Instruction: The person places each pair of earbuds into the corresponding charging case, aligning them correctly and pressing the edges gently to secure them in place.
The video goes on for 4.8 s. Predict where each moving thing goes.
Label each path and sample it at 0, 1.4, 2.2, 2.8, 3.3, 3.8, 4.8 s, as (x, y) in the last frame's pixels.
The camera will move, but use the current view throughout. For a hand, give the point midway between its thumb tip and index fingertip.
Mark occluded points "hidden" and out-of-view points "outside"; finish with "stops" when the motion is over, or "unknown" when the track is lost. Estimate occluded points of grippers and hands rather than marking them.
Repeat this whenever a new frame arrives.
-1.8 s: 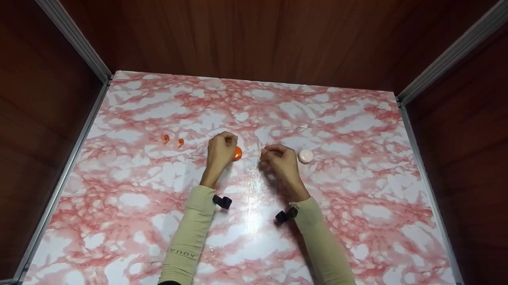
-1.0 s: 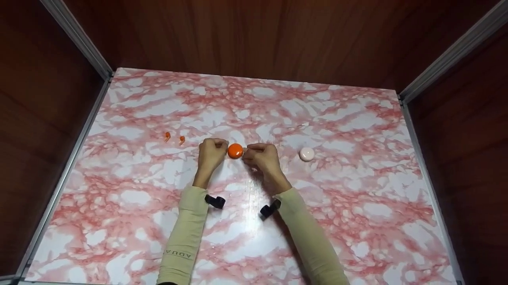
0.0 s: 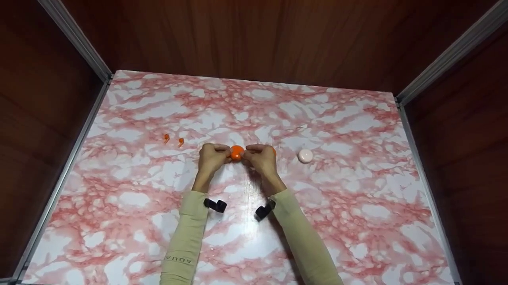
round orange charging case: (237, 153) (258, 157) stops
left hand: (235, 148) (260, 149) (260, 148) (257, 151) (252, 148) (232, 139) (191, 140)
right hand: (247, 148) (263, 153) (263, 155) stops

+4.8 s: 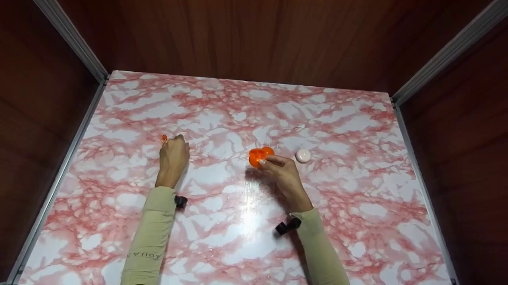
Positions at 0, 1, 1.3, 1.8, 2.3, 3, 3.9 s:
orange earbud: hidden hidden hidden (203, 136) (233, 141) (256, 151) (258, 156)
left hand: (189, 141) (184, 135) (184, 136) (208, 129) (234, 133) (259, 143) (262, 148)

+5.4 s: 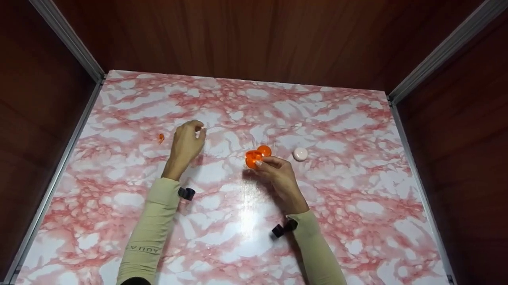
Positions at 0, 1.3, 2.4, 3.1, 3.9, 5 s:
orange earbud: (161, 138) (161, 138) hidden hidden hidden (237, 142)
left hand: (210, 126) (168, 128) (168, 131) (168, 131) (181, 127) (238, 134)

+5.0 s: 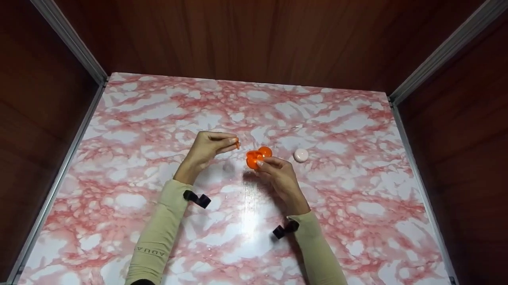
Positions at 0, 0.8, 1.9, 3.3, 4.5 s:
orange earbud: (237, 143) (251, 150) (252, 156) hidden hidden
left hand: (239, 136) (252, 143) (257, 150) (256, 149) (259, 152)

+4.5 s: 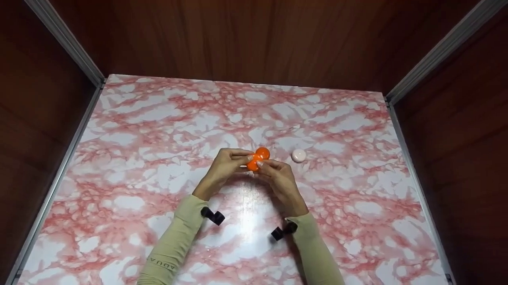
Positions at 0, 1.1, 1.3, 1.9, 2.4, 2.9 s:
round orange charging case: (255, 162) (237, 153) (235, 152) (231, 151) stops
left hand: (257, 153) (239, 146) (235, 144) (232, 145) stops
right hand: (261, 160) (245, 151) (242, 148) (239, 147) (239, 148) (246, 145)

